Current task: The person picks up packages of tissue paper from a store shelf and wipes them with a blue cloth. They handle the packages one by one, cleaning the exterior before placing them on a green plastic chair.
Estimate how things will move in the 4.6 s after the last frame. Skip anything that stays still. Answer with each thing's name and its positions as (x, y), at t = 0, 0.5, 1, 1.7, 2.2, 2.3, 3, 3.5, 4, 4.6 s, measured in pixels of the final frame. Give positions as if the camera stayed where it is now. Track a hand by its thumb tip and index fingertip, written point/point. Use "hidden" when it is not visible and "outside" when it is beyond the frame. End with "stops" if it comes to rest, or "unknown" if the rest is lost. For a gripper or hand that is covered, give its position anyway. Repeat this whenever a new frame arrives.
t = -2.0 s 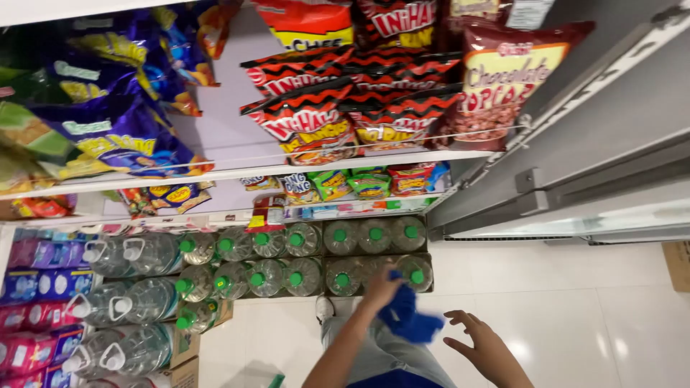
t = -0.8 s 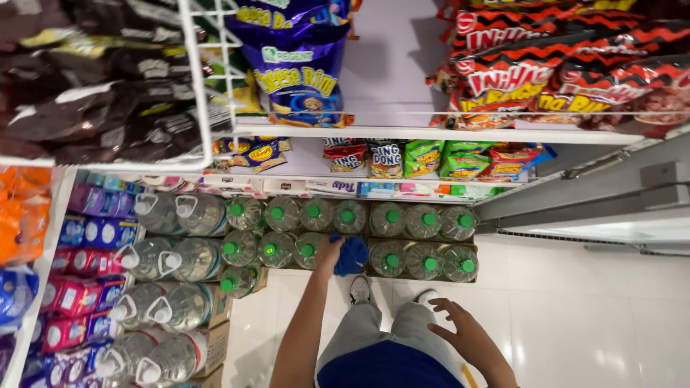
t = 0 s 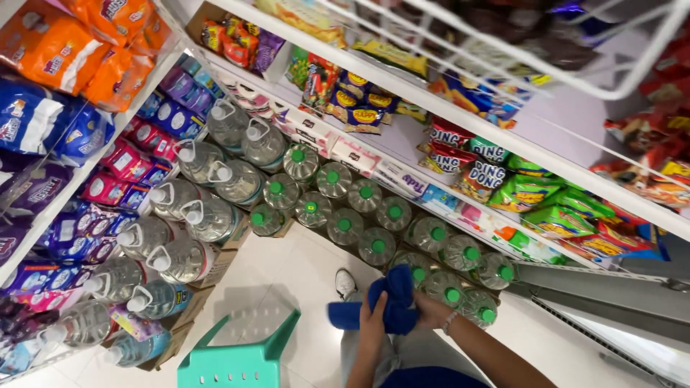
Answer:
blue cloth: (390, 304) (351, 304) (373, 300) (415, 277) (409, 140) (406, 132) (404, 128) (398, 143) (400, 151) (396, 156)
left hand: (382, 293)/(382, 283) (341, 313)/(319, 292) (376, 320)/(369, 299) outside/(399, 368) (402, 346)/(375, 358) (401, 346)/(375, 358) (422, 370)/(395, 348) (419, 363)/(396, 348) stops
right hand: (407, 282)/(394, 295) (366, 334)/(368, 311) (364, 323)/(357, 296) (405, 278)/(414, 253) (411, 153)/(413, 131) (411, 144)/(412, 124) (404, 123)/(416, 113) (398, 124)/(416, 111) (393, 141)/(405, 121) (395, 143)/(395, 125)

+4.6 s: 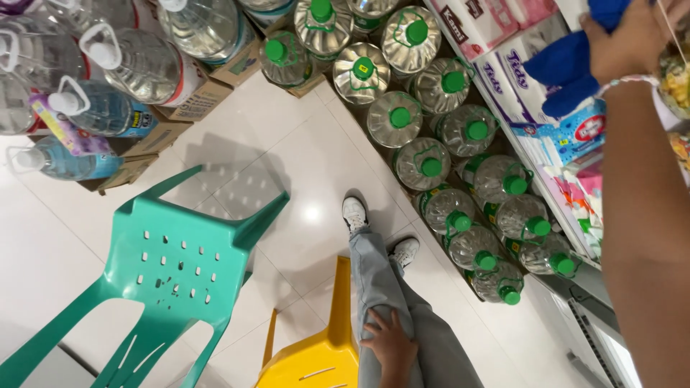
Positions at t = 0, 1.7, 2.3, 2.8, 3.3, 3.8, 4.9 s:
blue cloth: (571, 59) (605, 171) (351, 215) (325, 208) (323, 210) (331, 213) (342, 214)
pink Kami tissue pack: outside outside outside outside outside outside (343, 37)
left hand: (415, 342)/(390, 308) (361, 272)/(346, 258) (344, 207)/(344, 198) (316, 198)/(316, 191) (318, 199)/(316, 191) (330, 204)/(328, 195) (339, 204)/(338, 196)
right hand: (592, 33)/outside (534, 231)/(541, 232) (386, 255)/(388, 236) (369, 278)/(383, 239) (355, 263)/(368, 235) (424, 83)/(475, 51) (345, 72)/(375, 36)

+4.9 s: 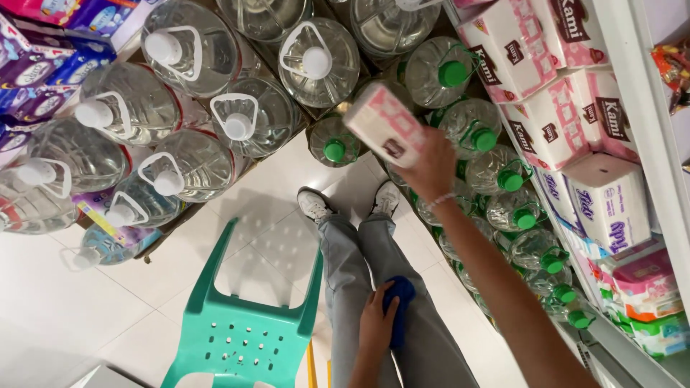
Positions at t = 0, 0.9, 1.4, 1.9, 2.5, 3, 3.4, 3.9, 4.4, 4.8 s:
blue cloth: (398, 305) (395, 306) (393, 304) (392, 301) (393, 298) (367, 197) (391, 194) (381, 197) outside (273, 374)
pink Kami tissue pack: (386, 125) (378, 125) (378, 125) (378, 125) (378, 125) (346, 132) (356, 140) (342, 159) (204, 377) outside
pink Kami tissue pack: (512, 48) (512, 48) (490, 64) (508, 73) (416, 89) (410, 84) (420, 93) (421, 97) (247, 278) (208, 359)
left hand: (396, 297)/(390, 282) (392, 296)/(386, 283) (389, 296)/(383, 282) (389, 293)/(383, 279) (389, 289)/(383, 276) (368, 172)/(328, 164) (387, 172)/(354, 166) (366, 177)/(351, 173) (238, 369)/(234, 372) (259, 368)/outside
right hand: (391, 164)/(422, 131) (442, 109)/(496, 80) (471, 112)/(536, 71) (501, 120)/(559, 86) (419, 136)/(451, 100) (411, 133)/(447, 80) (412, 137)/(453, 101) (412, 142)/(451, 111) (278, 317)/(280, 275) (281, 363)/(255, 338)

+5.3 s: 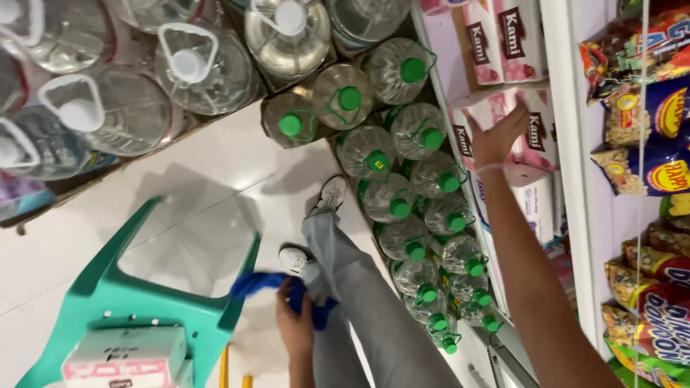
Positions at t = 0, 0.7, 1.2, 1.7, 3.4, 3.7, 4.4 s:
blue cloth: (286, 293) (336, 271) (333, 263) (294, 367) (315, 316) (316, 313) (318, 310)
pink Kami tissue pack: (534, 129) (529, 45) (371, 165) (110, 341) (150, 327) stops
pink Kami tissue pack: (484, 43) (484, 43) (484, 43) (484, 43) (516, 56) (523, 57) (493, 63)
left hand: (305, 295)/(286, 281) (346, 287)/(336, 275) (335, 282)/(307, 269) (282, 359)/(277, 352) (326, 337)/(317, 333) (327, 337)/(319, 333) (330, 331)/(322, 326)
right hand: (466, 118)/(517, 97) (506, 76)/(546, 65) (365, 208)/(405, 177) (161, 366)/(169, 314) (518, 83)/(550, 72) (509, 95)/(553, 74) (486, 99)/(502, 90)

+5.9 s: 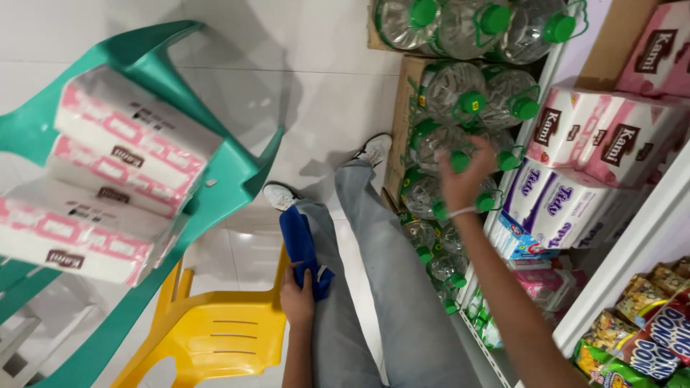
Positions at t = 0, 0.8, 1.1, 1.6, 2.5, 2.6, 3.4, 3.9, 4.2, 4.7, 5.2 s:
blue cloth: (303, 250) (342, 225) (347, 222) (340, 226) (303, 216) (308, 214) (340, 230) (354, 225) (356, 223) (357, 220) (337, 227)
pink Kami tissue pack: (568, 127) (567, 127) (571, 129) (604, 122) (34, 197) (47, 200) (173, 212) stops
pink Kami tissue pack: (631, 145) (631, 145) (631, 145) (631, 145) (631, 145) (631, 145) (631, 145) (648, 147) (647, 144) (641, 96) (347, 95)
left hand: (306, 270)/(299, 264) (344, 247)/(336, 242) (348, 245)/(341, 242) (338, 248)/(334, 247) (325, 250)/(316, 239) (325, 253)/(316, 241) (344, 252)/(336, 245) (358, 247)/(349, 241) (360, 245)/(350, 238) (359, 241)/(352, 236) (342, 244)/(335, 238)
right hand: (436, 154)/(469, 140) (528, 149)/(590, 150) (533, 150)/(599, 150) (586, 135)/(646, 153) (145, 229)/(100, 167) (154, 227)/(108, 171) (547, 151)/(587, 142) (605, 151)/(647, 162) (595, 153)/(625, 161) (603, 120)/(679, 117) (362, 121)/(395, 72)

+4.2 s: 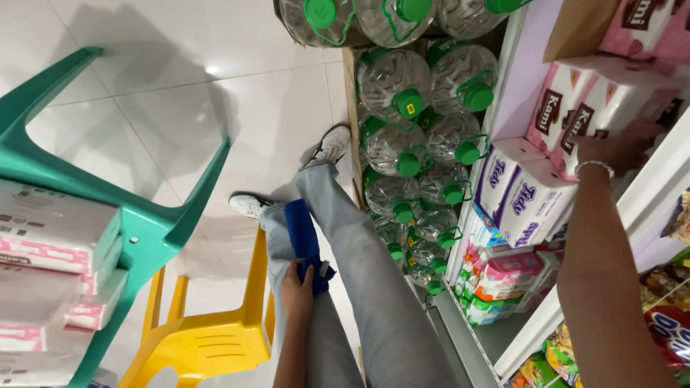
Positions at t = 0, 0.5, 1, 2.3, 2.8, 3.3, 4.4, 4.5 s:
blue cloth: (306, 244) (303, 243) (281, 254) (293, 257) (322, 250) (338, 234) (294, 244) (292, 246)
pink Kami tissue pack: (615, 119) (595, 67) (235, 113) (34, 217) stops
pink Kami tissue pack: (555, 108) (555, 108) (555, 108) (555, 108) (577, 96) (581, 94) (45, 174) outside
left hand: (311, 267)/(302, 260) (307, 266)/(300, 260) (287, 272)/(282, 265) (301, 280)/(291, 272) (324, 271)/(313, 262) (337, 249)/(327, 242) (309, 262)/(303, 257) (307, 263)/(301, 259)
right hand: (567, 129)/(603, 132) (559, 98)/(643, 86) (252, 155)/(266, 98) (463, 146)/(483, 133) (540, 124)/(599, 126) (541, 131)/(610, 120) (78, 211)/(31, 140) outside

